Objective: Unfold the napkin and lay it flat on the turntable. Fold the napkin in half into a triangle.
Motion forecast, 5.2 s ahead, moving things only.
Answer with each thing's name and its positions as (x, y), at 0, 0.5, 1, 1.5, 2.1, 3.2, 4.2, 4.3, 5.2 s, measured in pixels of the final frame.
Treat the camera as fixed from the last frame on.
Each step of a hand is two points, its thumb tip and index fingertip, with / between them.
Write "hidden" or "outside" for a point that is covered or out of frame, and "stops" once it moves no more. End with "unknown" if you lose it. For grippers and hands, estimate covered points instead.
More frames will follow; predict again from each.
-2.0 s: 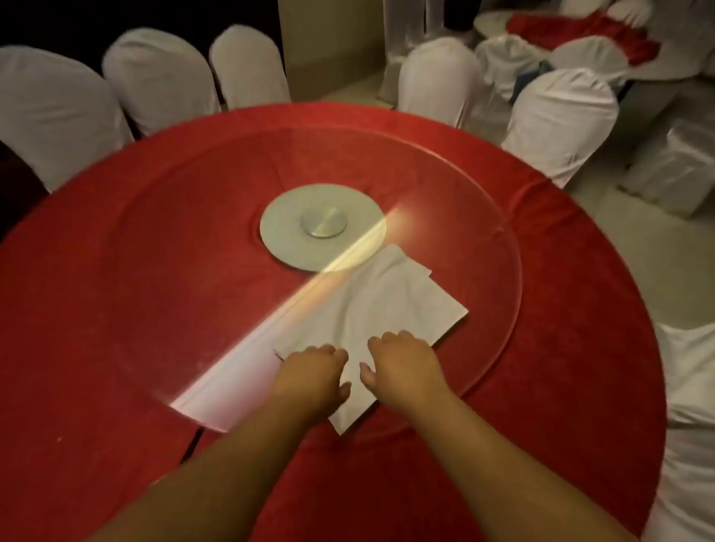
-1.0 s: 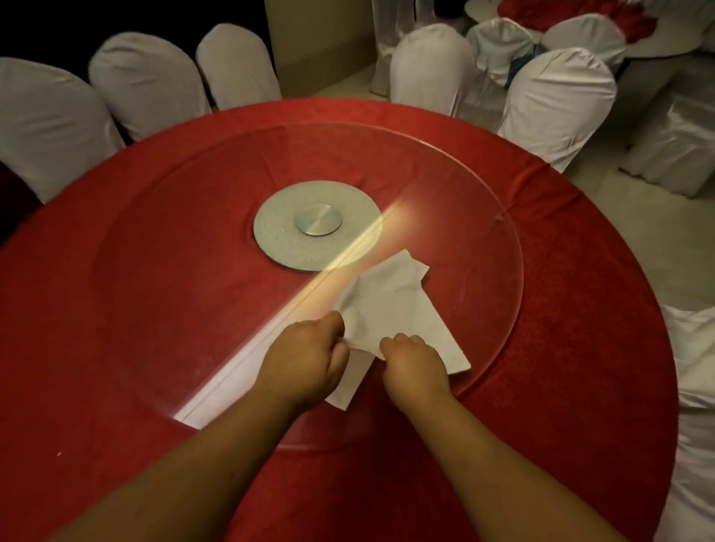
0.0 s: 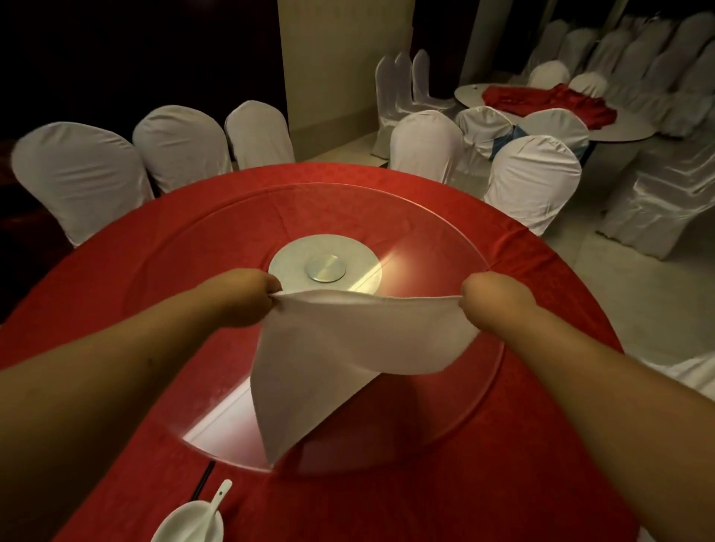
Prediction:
white cloth napkin: (341, 346) (347, 234) (380, 358) (385, 385) (380, 385) (382, 351) (378, 344) (381, 341) (357, 342)
left hand: (265, 299)/(275, 309) (253, 208)/(249, 200) (332, 446)/(337, 445) (354, 478)/(350, 479) (364, 491)/(360, 472) (356, 376)/(346, 357) (321, 341)/(303, 328) (310, 339)/(288, 328) (249, 364)/(237, 374)
right hand: (471, 298)/(471, 300) (493, 169)/(486, 168) (499, 367)/(492, 350) (439, 457)/(430, 428) (376, 490)/(369, 489) (400, 298)/(407, 304) (402, 294)/(408, 289) (381, 308)/(386, 298) (390, 365)/(398, 345)

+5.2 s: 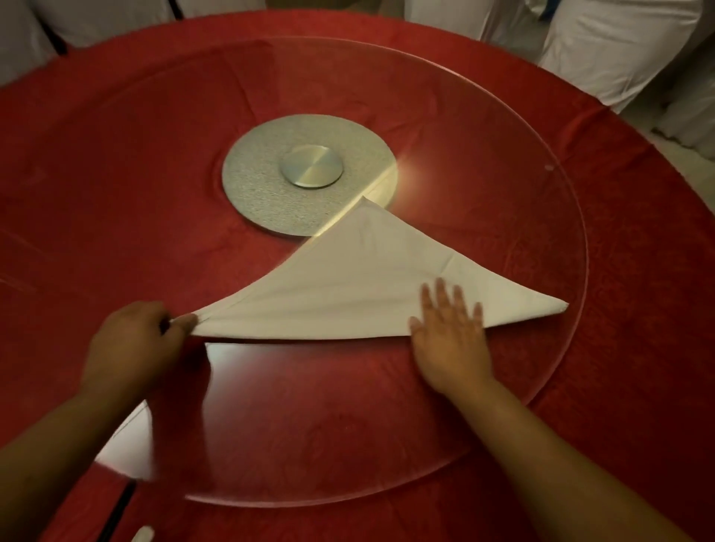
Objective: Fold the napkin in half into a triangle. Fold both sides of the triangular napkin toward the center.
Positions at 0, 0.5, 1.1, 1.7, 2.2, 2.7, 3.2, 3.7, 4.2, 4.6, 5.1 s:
white cloth napkin: (363, 285) (338, 302) (322, 303) (282, 315) (274, 317) (281, 317) (309, 350) (301, 325) (319, 299) (321, 314) (315, 314)
left hand: (187, 321)/(162, 343) (149, 353)/(129, 379) (153, 351)/(133, 386) (152, 369)/(154, 376) (137, 373)/(148, 390) (166, 386)/(152, 412) (254, 377)/(271, 345) (258, 324)/(272, 347) (287, 312)/(280, 335) (269, 299)/(240, 299) (221, 341)/(205, 355)
right hand: (416, 319)/(428, 286) (504, 314)/(526, 303) (436, 305)/(437, 303) (159, 359)/(165, 356) (160, 393)/(166, 366) (220, 397)/(210, 370) (294, 465)/(282, 439) (290, 285)/(297, 290) (291, 243)/(300, 246) (275, 250)/(293, 246) (226, 346)/(234, 313)

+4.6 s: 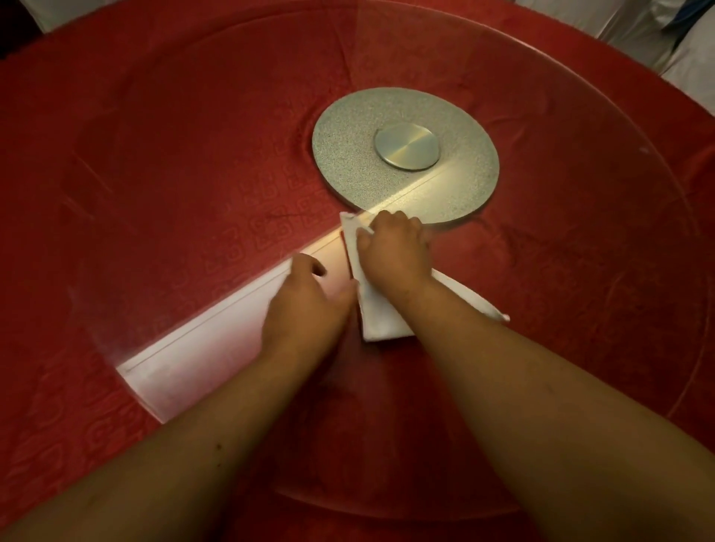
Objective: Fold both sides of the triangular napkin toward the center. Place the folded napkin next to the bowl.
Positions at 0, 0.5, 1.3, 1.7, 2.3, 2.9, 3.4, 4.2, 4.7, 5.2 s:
white cloth napkin: (397, 307) (403, 308) (407, 367) (409, 358) (387, 329) (365, 350) (363, 351) (387, 354) (394, 394) outside
left hand: (358, 282)/(325, 275) (296, 314)/(278, 325) (357, 404)/(372, 367) (362, 394)/(377, 350) (370, 331)/(355, 352) (317, 299)/(300, 275) (313, 318)/(305, 287) (331, 335)/(312, 323) (343, 427)/(318, 448) outside
right hand: (364, 228)/(380, 228) (308, 322)/(319, 288) (399, 460)/(386, 430) (398, 424)/(399, 416) (374, 270)/(389, 272) (328, 305)/(341, 300) (406, 300)/(430, 267) (434, 339)/(467, 320) (416, 329)/(430, 348) (301, 497)/(311, 512)

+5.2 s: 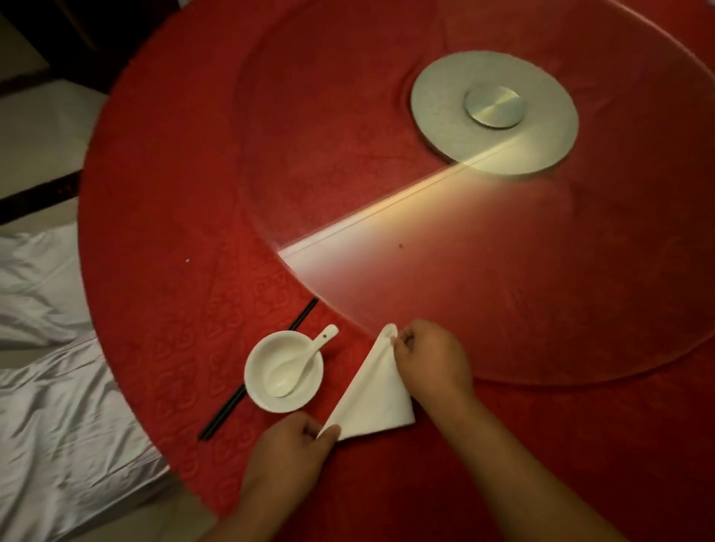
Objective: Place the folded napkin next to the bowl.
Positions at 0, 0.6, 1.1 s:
white cloth napkin: (374, 396) (315, 424) (313, 425)
left hand: (338, 426)/(322, 443) (276, 447)/(261, 469) (279, 450)/(252, 465)
right hand: (397, 338)/(403, 348) (329, 346)/(341, 368) (330, 350)/(342, 364)

